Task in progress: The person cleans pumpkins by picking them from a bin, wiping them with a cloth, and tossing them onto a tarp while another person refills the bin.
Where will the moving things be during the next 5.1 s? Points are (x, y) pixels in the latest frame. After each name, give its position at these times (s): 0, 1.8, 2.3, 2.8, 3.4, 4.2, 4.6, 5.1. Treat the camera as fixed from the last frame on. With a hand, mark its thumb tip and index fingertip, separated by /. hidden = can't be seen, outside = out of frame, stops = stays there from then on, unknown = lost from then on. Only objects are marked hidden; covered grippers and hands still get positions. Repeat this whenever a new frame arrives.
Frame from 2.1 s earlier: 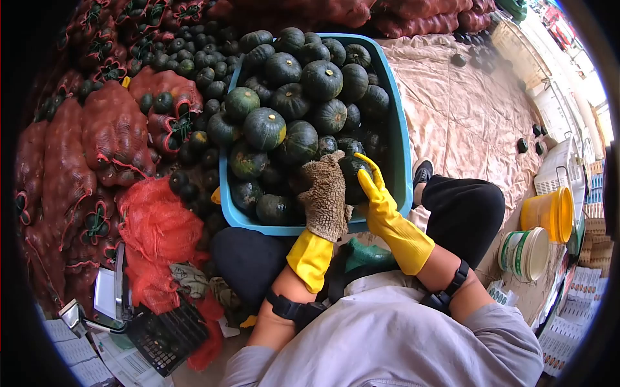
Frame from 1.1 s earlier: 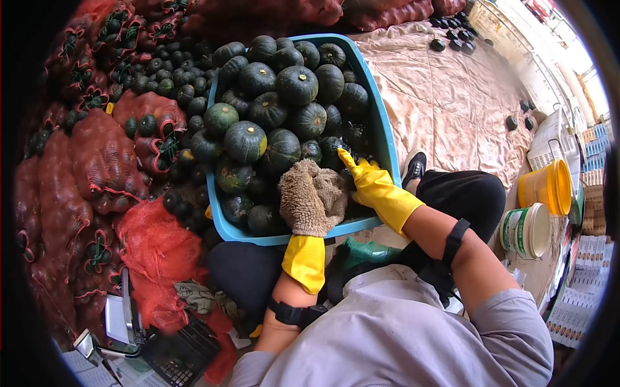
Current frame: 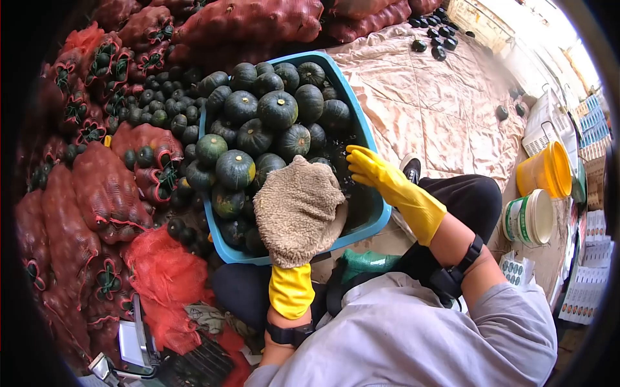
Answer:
beige fuzzy cloth: (298, 210) (309, 196) (266, 204) (267, 206) (282, 207) (289, 215) (283, 222) (279, 221)
dark green pumpkin: hidden hidden (328, 173) (329, 174) (320, 208) (319, 195) (305, 195) (311, 208)
left hand: (335, 205)/(325, 189) (316, 209)/(307, 193) (304, 182)/(300, 171) (286, 173)/(279, 157) (326, 194)/(305, 167) (321, 196)/(310, 168) (328, 205)/(298, 171) (318, 200)/(302, 181)
right hand: (360, 156)/(347, 150) (268, 233)/(269, 220) (331, 183)/(331, 156) (319, 187)/(327, 155) (310, 230)/(316, 184) (303, 209)/(311, 171) (315, 206)/(304, 162) (314, 215)/(308, 182)

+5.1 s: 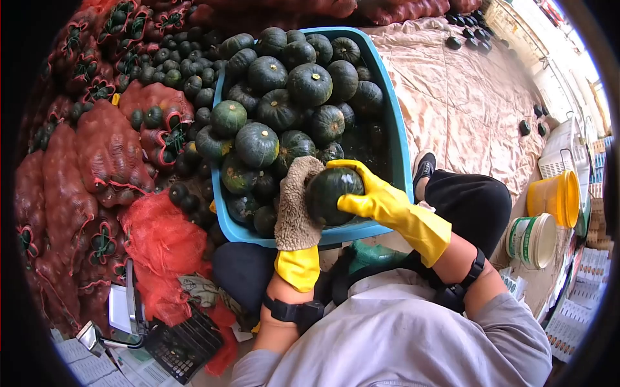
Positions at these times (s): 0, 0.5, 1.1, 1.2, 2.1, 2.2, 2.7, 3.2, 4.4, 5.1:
beige fuzzy cloth: (296, 206) (302, 211) (289, 210) (293, 207) (311, 208) (309, 207) (303, 200) (311, 200) (311, 197) (301, 204)
dark green pumpkin: (333, 195) (332, 182) (330, 200) (327, 184) (350, 173) (349, 173) (487, 63) hidden hidden hidden
dark green pumpkin: hidden hidden hidden hidden hidden hidden hidden (355, 193) (334, 193) (331, 185)
left hand: (342, 189)/(329, 165) (334, 183)/(322, 162) (321, 184)/(313, 163) (325, 180)/(311, 158) (327, 186)/(324, 156) (325, 190)/(322, 159) (323, 172)/(320, 163) (338, 170)/(324, 158) (339, 170)/(343, 151) (340, 187)/(325, 163)
right hand: (337, 205)/(333, 166) (329, 190)/(340, 157) (333, 219)/(326, 163) (326, 187)/(333, 149) (367, 154)/(352, 144) (361, 163)/(354, 146) (443, 97)/(433, 82) (358, 219)/(355, 185) (333, 194)/(333, 157) (335, 179)/(339, 160)

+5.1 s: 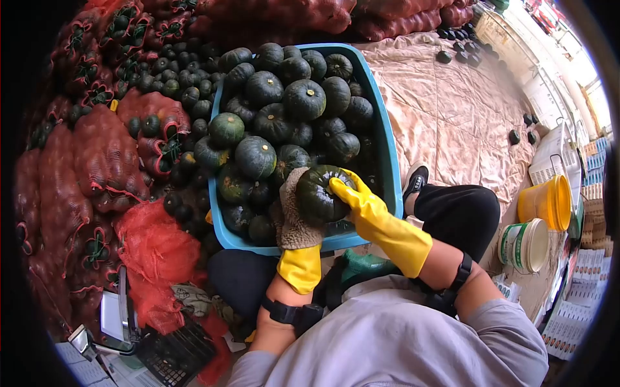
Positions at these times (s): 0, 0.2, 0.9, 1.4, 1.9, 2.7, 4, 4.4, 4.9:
beige fuzzy cloth: (295, 213) (297, 212) (314, 212) (299, 212) (287, 212) (293, 213) (306, 215) (299, 213) (294, 210)
dark green pumpkin: (324, 194) (327, 194) (347, 182) (332, 193) (322, 198) (389, 156) hidden hidden hidden
dark green pumpkin: hidden hidden hidden hidden hidden hidden (333, 181) (329, 206) (328, 209)
left hand: (332, 197)/(318, 174) (326, 201)/(309, 176) (328, 195)/(327, 169) (340, 196)/(324, 170) (313, 181)/(317, 170) (292, 179)/(309, 187) (324, 203)/(327, 186) (325, 198)/(318, 181) (328, 196)/(317, 177)
right hand: (328, 188)/(332, 171) (327, 208)/(328, 166) (348, 177)/(357, 160) (332, 199)/(334, 165) (319, 215)/(329, 168) (421, 140)/(389, 136) (319, 198)/(328, 168) (322, 199)/(322, 180) (327, 206)/(324, 181)

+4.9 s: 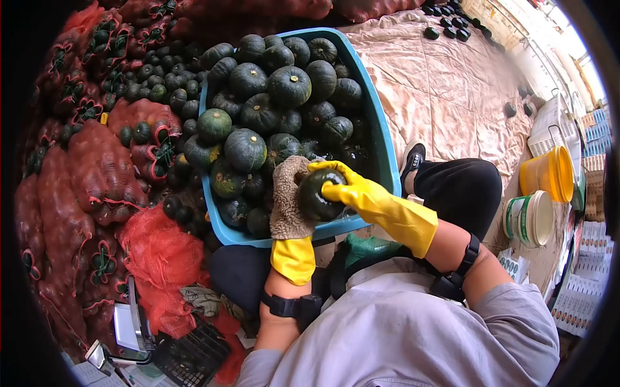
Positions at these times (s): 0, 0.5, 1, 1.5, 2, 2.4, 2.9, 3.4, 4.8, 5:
beige fuzzy cloth: (289, 199) (298, 206) (302, 205) (293, 199) (325, 188) (292, 200) (288, 197) (306, 187) (290, 208) (293, 208)
dark green pumpkin: (323, 194) (318, 174) (327, 168) (353, 181) hidden hidden hidden hidden hidden hidden
small dark green pumpkin: hidden hidden hidden hidden hidden (362, 202) (327, 193) (322, 211) (316, 192) (313, 184)
left hand: (321, 181)/(309, 163) (328, 184)/(310, 163) (321, 189)/(309, 158) (314, 160)/(312, 171) (322, 167)/(336, 169) (324, 193)/(317, 169) (307, 176)/(301, 168) (349, 187)/(338, 162) (316, 188)/(307, 170) (313, 182)/(306, 171)
right hand: (320, 192)/(316, 167) (316, 183)/(321, 151) (321, 171)/(334, 138) (374, 156)/(336, 161) (564, 87)/(562, 82) (397, 130)/(387, 119) (317, 206)/(319, 191) (312, 199)/(314, 176) (312, 205)/(304, 170) (309, 188)/(308, 166)

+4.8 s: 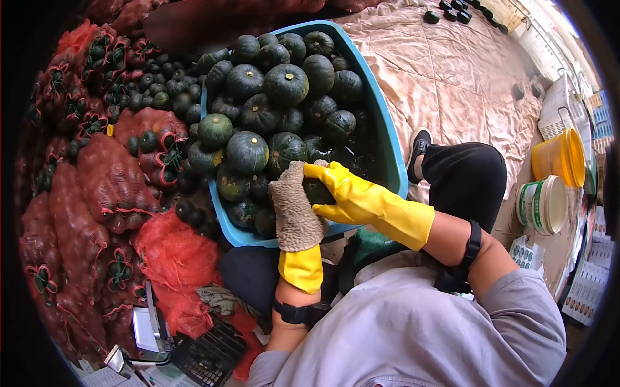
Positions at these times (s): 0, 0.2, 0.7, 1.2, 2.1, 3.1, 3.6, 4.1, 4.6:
beige fuzzy cloth: (294, 208) (298, 207) (304, 208) (308, 205) (291, 199) (299, 201) stops
small dark green pumpkin: (319, 191) (316, 183) (321, 182) (326, 172) (334, 190) hidden hidden hidden hidden
small dark green pumpkin: hidden hidden hidden hidden hidden hidden hidden (332, 202) (328, 188)
left hand: (320, 185)/(309, 168) (317, 180)/(308, 169) (326, 190)/(312, 168) (329, 187)/(311, 164) (307, 174)/(301, 171) (312, 175)/(306, 165) (314, 177)/(310, 173) (347, 175)/(339, 160) (334, 174)/(332, 166)
right hand: (316, 204)/(306, 168) (313, 186)/(311, 164) (317, 186)/(313, 163) (322, 169)/(330, 141) (334, 208)/(328, 187) (429, 86)/(415, 77) (353, 196)/(350, 177) (322, 192)/(328, 166) (315, 181)/(312, 167)

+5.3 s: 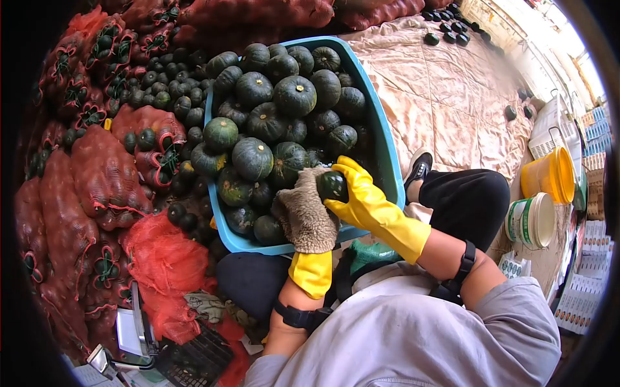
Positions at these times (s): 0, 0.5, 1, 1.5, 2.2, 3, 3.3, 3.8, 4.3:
beige fuzzy cloth: (306, 213) (303, 210) (318, 207) (310, 209) (306, 211) (304, 208) (302, 204) (312, 205) (327, 196)
small dark green pumpkin: (332, 188) (330, 191) (350, 175) (343, 178) (333, 190) (355, 194) (353, 191) (353, 164) (593, 104)
left hand: (329, 192)/(322, 178) (333, 193)/(321, 176) (329, 179)/(327, 168) (332, 198)/(324, 172) (334, 192)/(323, 176) (322, 186)/(315, 186) (318, 188)/(313, 184) (334, 183)/(325, 177) (351, 197)/(351, 183)
right hand: (323, 201)/(330, 167) (332, 197)/(333, 163) (351, 184)/(349, 164) (356, 170)/(352, 154) (331, 205)/(329, 164) (367, 163)/(331, 180) (353, 202)/(347, 163) (365, 154)/(341, 141) (548, 65)/(540, 64)

